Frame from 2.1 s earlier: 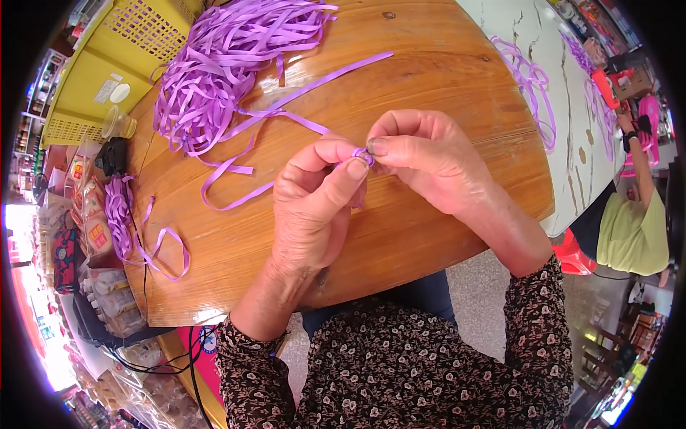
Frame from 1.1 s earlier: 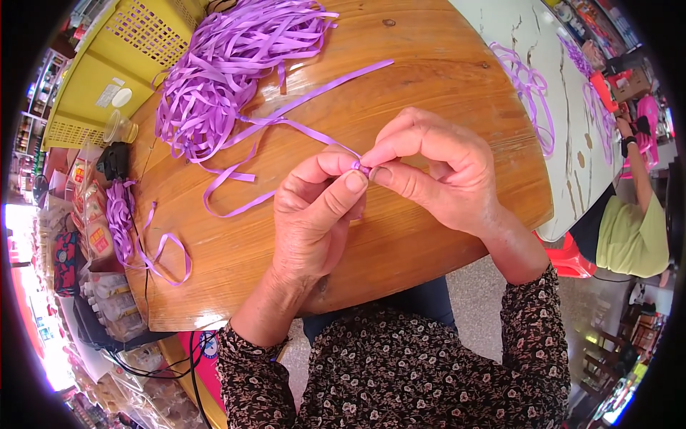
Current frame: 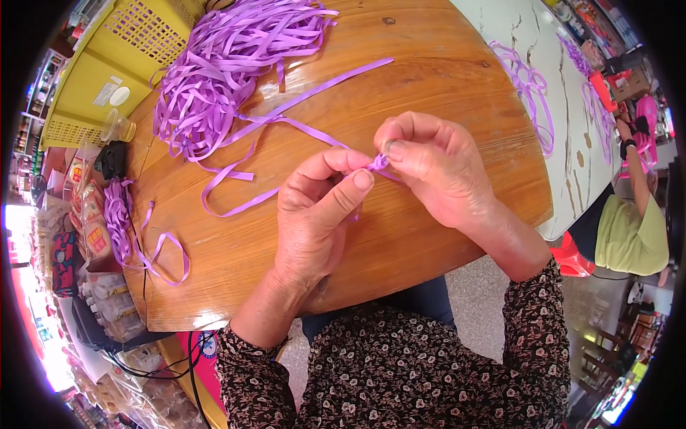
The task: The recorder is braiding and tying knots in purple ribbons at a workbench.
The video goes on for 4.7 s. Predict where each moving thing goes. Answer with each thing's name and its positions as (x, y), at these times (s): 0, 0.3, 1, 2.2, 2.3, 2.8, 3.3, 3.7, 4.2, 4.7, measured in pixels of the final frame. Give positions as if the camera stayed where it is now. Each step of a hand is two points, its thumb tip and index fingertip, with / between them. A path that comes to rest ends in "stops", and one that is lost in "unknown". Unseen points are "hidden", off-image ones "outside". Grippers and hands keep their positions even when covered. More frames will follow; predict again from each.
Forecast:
knotted purple ribbon strand: (377, 164) (377, 159) (371, 161) (343, 147) (330, 143) (352, 157) (360, 159) (379, 117) (380, 119) (347, 138)
left hand: (365, 180)/(361, 161) (358, 170)/(361, 160) (355, 171)/(351, 163) (346, 161)/(340, 149) (331, 156)/(327, 146) (330, 158)/(330, 149) (349, 165)/(344, 155) (226, 182)/(218, 177) (155, 207)/(154, 202) (132, 200)/(137, 195)
right hand: (390, 153)/(386, 147) (392, 146)/(385, 137) (378, 172)/(358, 122) (471, 71)/(469, 67) (524, 53)/(517, 47) (372, 172)/(359, 110) (374, 157)/(370, 151) (545, 91)/(542, 85) (590, 109)/(586, 102) (589, 107)/(585, 91)

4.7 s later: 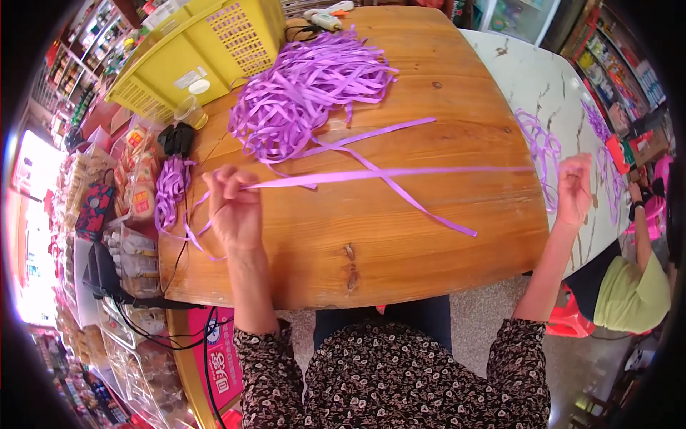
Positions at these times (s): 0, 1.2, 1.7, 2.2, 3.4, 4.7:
knotted purple ribbon strand: (397, 172) (375, 206) (382, 214) (384, 215) (377, 207) (378, 210)
left hand: (207, 174)/(216, 172) (366, 219)/(357, 182) (372, 221)/(366, 200) (370, 222)/(372, 212) (370, 214)/(369, 202) (373, 217)/(371, 211)
right hand: (589, 167)/(587, 153) (379, 220)/(370, 181) (381, 228)/(377, 211) (384, 223)/(386, 207) (385, 218)/(383, 202) (385, 213)/(384, 201)

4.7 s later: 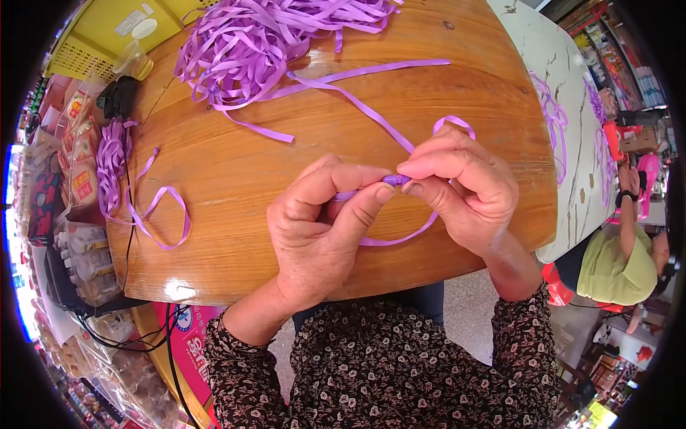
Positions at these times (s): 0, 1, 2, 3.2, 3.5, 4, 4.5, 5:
knotted purple ribbon strand: (396, 180) (400, 200) (403, 195) (401, 184) (398, 185) (402, 198) (407, 196) (400, 198)
left hand: (386, 189)/(384, 181) (391, 211)/(385, 204) (381, 195)/(388, 193) (382, 194)/(380, 184) (385, 194)/(384, 187) (391, 211)/(387, 205) stops
right hand: (405, 185)/(408, 168) (403, 208)/(407, 187) (413, 205)/(410, 179) (411, 191)/(415, 170) (412, 194)/(413, 182) (417, 200)/(418, 187) (415, 200)/(415, 182) (418, 201)/(415, 191)

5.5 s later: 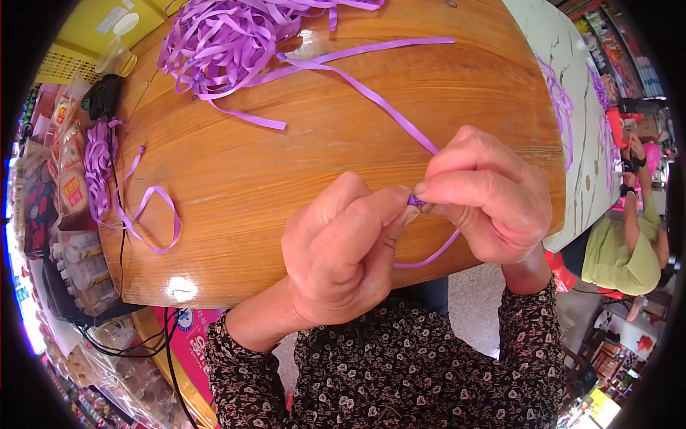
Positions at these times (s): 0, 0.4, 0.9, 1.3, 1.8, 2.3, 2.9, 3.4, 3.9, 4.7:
knotted purple ribbon strand: (415, 201) (415, 177) (415, 173) (411, 174) (407, 176) (410, 185) (422, 182) (420, 191) (418, 182) (414, 191)
left hand: (393, 209)/(404, 197) (394, 185)/(396, 175) (393, 186)/(397, 168) (392, 175)/(403, 168) (396, 183)/(403, 173) (397, 190)/(403, 182) (407, 192)/(415, 174) (404, 201)/(408, 183) (399, 192)/(401, 179) (404, 198)/(407, 184)
right hand: (429, 200)/(430, 187) (418, 191)/(421, 163) (425, 180)/(426, 158) unknown

